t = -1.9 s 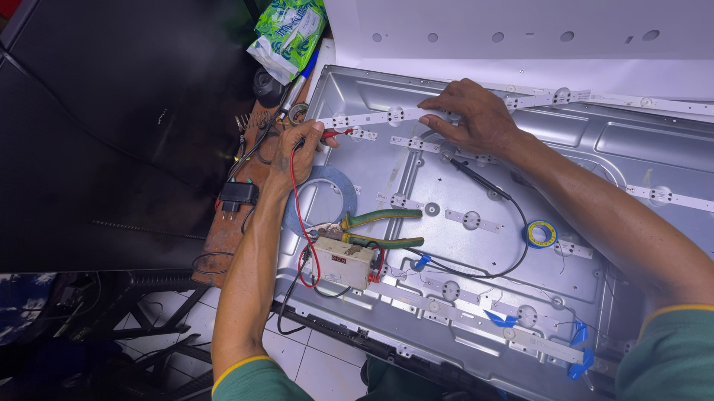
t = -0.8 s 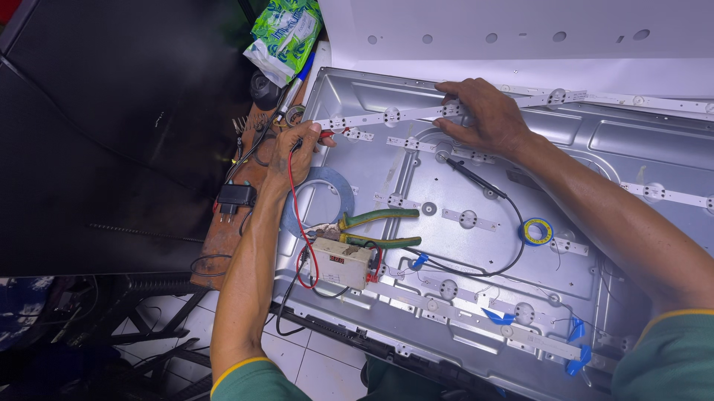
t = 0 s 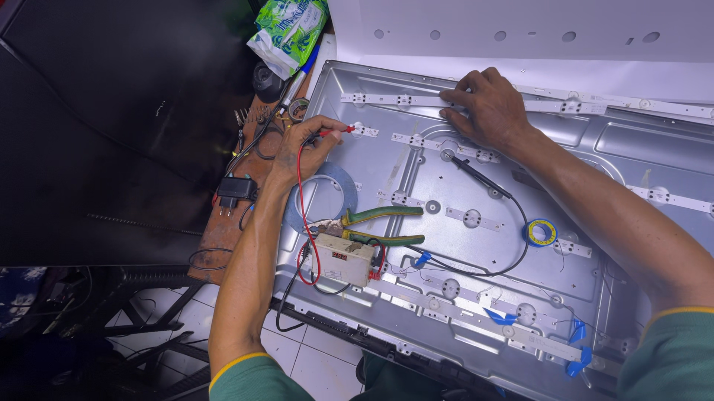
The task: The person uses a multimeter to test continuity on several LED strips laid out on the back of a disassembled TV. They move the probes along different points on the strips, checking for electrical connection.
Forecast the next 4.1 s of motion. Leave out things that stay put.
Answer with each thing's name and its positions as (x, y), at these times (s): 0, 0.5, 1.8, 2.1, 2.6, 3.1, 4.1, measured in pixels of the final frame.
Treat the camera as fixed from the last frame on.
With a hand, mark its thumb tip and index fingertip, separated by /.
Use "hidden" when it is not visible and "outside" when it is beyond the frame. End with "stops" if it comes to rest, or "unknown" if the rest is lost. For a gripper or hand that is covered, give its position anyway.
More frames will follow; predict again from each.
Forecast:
long white LED strip: (469, 104) (459, 124) stops
red test probe: (332, 131) (340, 134) (349, 144) (346, 149) (375, 149) (407, 133) (400, 132)
black test probe: (477, 175) (477, 175) (368, 151) (368, 156) (340, 148) (336, 142) (342, 146)
left hand: (337, 132)/(346, 130) (346, 137)/(355, 128) (355, 150)/(358, 120) (354, 155)/(358, 132) (347, 138)/(339, 125) (347, 137)/(351, 126) (349, 144)/(356, 136)
right hand: (444, 111)/(444, 97) (453, 149)/(462, 139) (367, 149)/(352, 131) (369, 152)/(349, 141) (388, 149)/(377, 138) (395, 132)/(390, 129) (390, 130)/(383, 128)

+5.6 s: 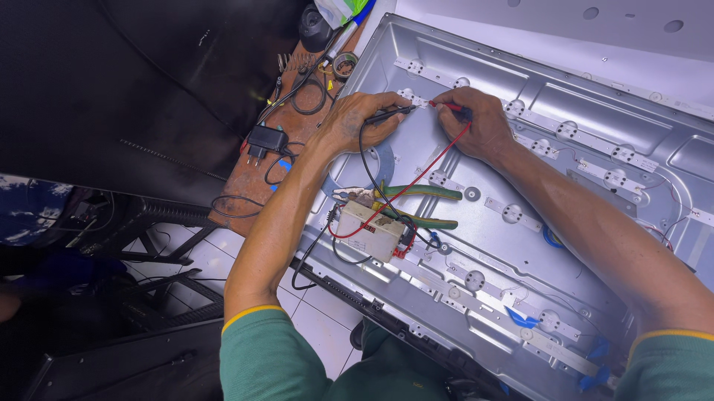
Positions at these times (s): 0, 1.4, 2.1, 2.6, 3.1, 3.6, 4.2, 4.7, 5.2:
red test probe: (452, 107) (448, 107) (452, 105) (452, 103) (451, 102) (450, 103) (450, 178) stops
black test probe: (386, 115) (381, 111) (381, 107) (371, 98) (369, 90) (370, 92) (373, 97) (381, 100) (382, 99)
left hand: (396, 113)/(407, 107) (392, 110)/(401, 102) (390, 105)/(400, 97) (384, 92)/(394, 82) (378, 87)/(386, 78) (381, 88)/(388, 78) (382, 93)/(390, 79) (391, 101)/(401, 87) (394, 100)/(401, 87)
right hand: (443, 104)/(435, 103) (434, 106)/(431, 102) (435, 104)/(432, 99) (436, 104)/(432, 100) (434, 102)/(432, 100) (433, 104)/(428, 99) (477, 187)/(448, 178) (589, 137)/(582, 125) (602, 191)/(599, 181)

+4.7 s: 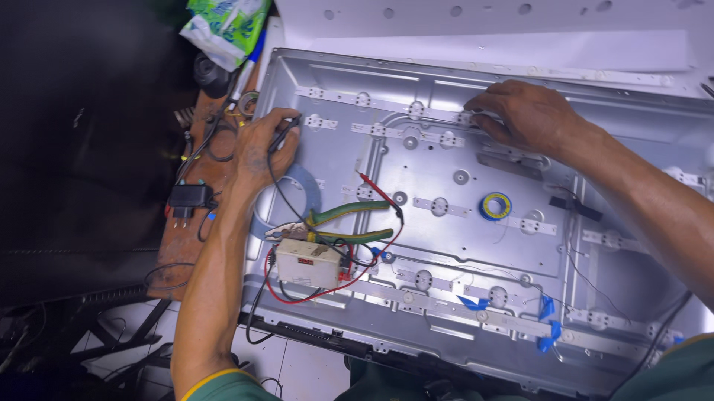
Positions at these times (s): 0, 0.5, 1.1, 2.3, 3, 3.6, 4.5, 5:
flat gray metal blade: (510, 166) (503, 161) (423, 137) hidden hidden hidden hidden hidden
right hand: (479, 118)/(470, 108) (505, 162)/(501, 154) (406, 136)/(397, 133) (345, 119)/(333, 119) (351, 123)/(337, 122) (349, 122)/(333, 121) (351, 121)/(336, 123) (349, 120)/(332, 118)

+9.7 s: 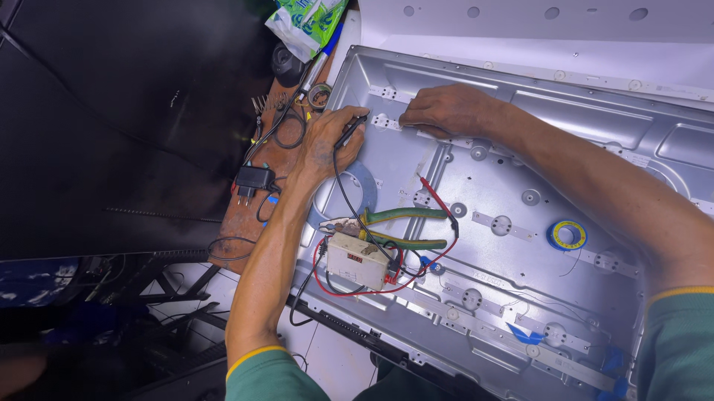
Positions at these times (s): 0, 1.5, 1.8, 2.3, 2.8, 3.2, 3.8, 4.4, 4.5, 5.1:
right hand: (414, 124)/(403, 122) (401, 124)/(399, 122) stops

